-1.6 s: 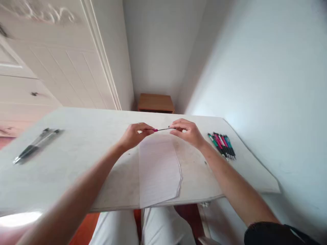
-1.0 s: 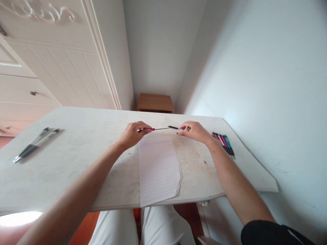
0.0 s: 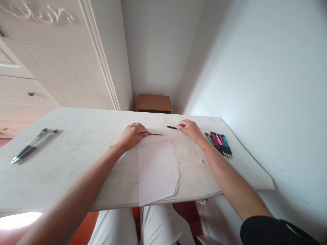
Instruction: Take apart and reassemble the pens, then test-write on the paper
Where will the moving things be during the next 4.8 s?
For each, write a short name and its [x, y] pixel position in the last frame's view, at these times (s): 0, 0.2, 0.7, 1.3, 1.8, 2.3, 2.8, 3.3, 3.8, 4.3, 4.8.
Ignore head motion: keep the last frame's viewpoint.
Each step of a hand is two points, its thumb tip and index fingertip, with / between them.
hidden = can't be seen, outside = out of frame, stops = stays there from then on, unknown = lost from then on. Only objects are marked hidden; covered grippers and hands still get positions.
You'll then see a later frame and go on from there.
pink pen barrel: [144, 133] [144, 133] [144, 133] [142, 128] [142, 128] [146, 132] [148, 132] [149, 131] [150, 129] [152, 129] [153, 127]
black pen grip: [172, 127] [172, 127] [172, 127] [169, 127] [169, 127] [165, 130] [161, 132] [161, 131] [161, 128] [162, 129] [165, 126]
left hand: [148, 132]/[150, 135] [149, 132]/[150, 134] [148, 132]/[150, 134] [146, 129]/[147, 131] [146, 128]/[148, 130] [151, 131]/[152, 133] [154, 132]/[155, 132] [156, 133]/[153, 132] [154, 128]/[148, 131] [151, 129]/[151, 127] [153, 128]/[151, 126]
right hand: [179, 127]/[178, 128] [181, 128]/[180, 129] [174, 128]/[173, 128] [172, 128]/[170, 128] [173, 128]/[171, 129] [168, 132]/[167, 132] [164, 134]/[163, 134] [165, 133]/[164, 132] [166, 131]/[165, 130] [166, 132]/[167, 131] [169, 128]/[169, 128]

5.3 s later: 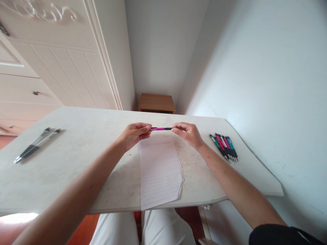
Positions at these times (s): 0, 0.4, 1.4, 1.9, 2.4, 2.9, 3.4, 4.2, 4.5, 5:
left hand: [152, 127]/[151, 127] [150, 120]/[150, 127] [152, 129]/[149, 127] [153, 127]/[151, 131] [151, 121]/[151, 129] [151, 124]/[150, 124] [153, 134]/[150, 129] [153, 131]/[151, 124] [150, 120]/[151, 128] [156, 130]/[153, 128]

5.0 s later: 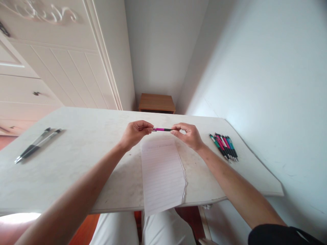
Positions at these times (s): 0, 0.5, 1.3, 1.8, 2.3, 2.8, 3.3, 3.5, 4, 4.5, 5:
black pen grip: [169, 129] [170, 129] [169, 128] [170, 124] [167, 123] [169, 128] [165, 124] [165, 124] [164, 126] stops
small metal pen tip: hidden hidden hidden hidden [183, 129] [183, 129] [183, 129] [182, 129] [176, 126] [175, 127] [172, 128]
left hand: [156, 130]/[153, 128] [154, 125]/[150, 135] [155, 129]/[152, 126] [154, 127]/[151, 125] [151, 125]/[148, 125] [154, 128]/[152, 128] [151, 125]/[149, 126] [151, 125]/[149, 126] [152, 126]/[149, 127] stops
right hand: [171, 131]/[171, 131] [173, 130]/[172, 130] [172, 129]/[172, 130] [174, 128]/[174, 123] [179, 123]/[178, 122] [172, 132]/[171, 129] [185, 131]/[184, 130] [183, 130]/[181, 131] [177, 127]/[175, 128] [176, 128]/[174, 129] [174, 129]/[172, 129]

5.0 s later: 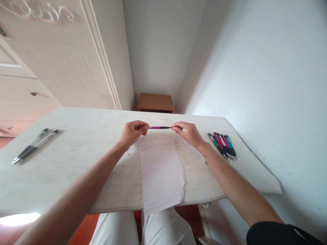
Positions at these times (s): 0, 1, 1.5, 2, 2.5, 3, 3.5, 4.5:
left hand: [152, 127]/[149, 128] [151, 129]/[149, 124] [151, 129]/[151, 126] [152, 128]/[152, 130] [151, 131]/[151, 126] [150, 129]/[150, 126] [150, 130]/[149, 127] [153, 136]/[151, 131]

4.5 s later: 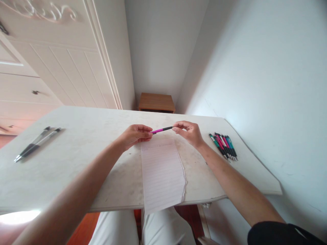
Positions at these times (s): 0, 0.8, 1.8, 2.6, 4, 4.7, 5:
left hand: [154, 135]/[152, 131] [150, 126]/[152, 127] [151, 125]/[150, 126] [153, 127]/[150, 128] [152, 132]/[153, 132] [153, 129]/[157, 128] [154, 128]/[155, 126]

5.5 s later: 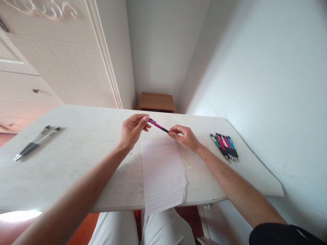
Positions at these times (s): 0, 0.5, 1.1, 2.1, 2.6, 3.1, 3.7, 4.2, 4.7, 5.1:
pink pen barrel: [155, 124] [152, 124] [149, 124] [167, 137] [184, 132] [185, 134] [184, 133] [186, 132] [187, 132] [185, 135]
black pen grip: [166, 131] [163, 134] [159, 134] [179, 151] [181, 150] [181, 149] [179, 149] [180, 147] [181, 147] [181, 150]
small metal pen tip: hidden [167, 139] [163, 139] [183, 157] [179, 157] [178, 157] [176, 156] [177, 154] [178, 153] [178, 157]
left hand: [150, 117]/[149, 117] [146, 115]/[156, 122] [143, 115]/[149, 120] [164, 132]/[166, 131] [144, 124]/[145, 124] [146, 130]/[150, 131] [148, 131]/[152, 133] [150, 136]/[152, 134] stops
right hand: [169, 134]/[169, 135] [168, 137]/[165, 142] [171, 131]/[165, 140] [166, 135]/[161, 129] [185, 122]/[177, 121] [186, 123]/[177, 118] [186, 123]/[177, 119] [189, 120]/[180, 118] [191, 117]/[182, 117] [181, 123]/[177, 121]

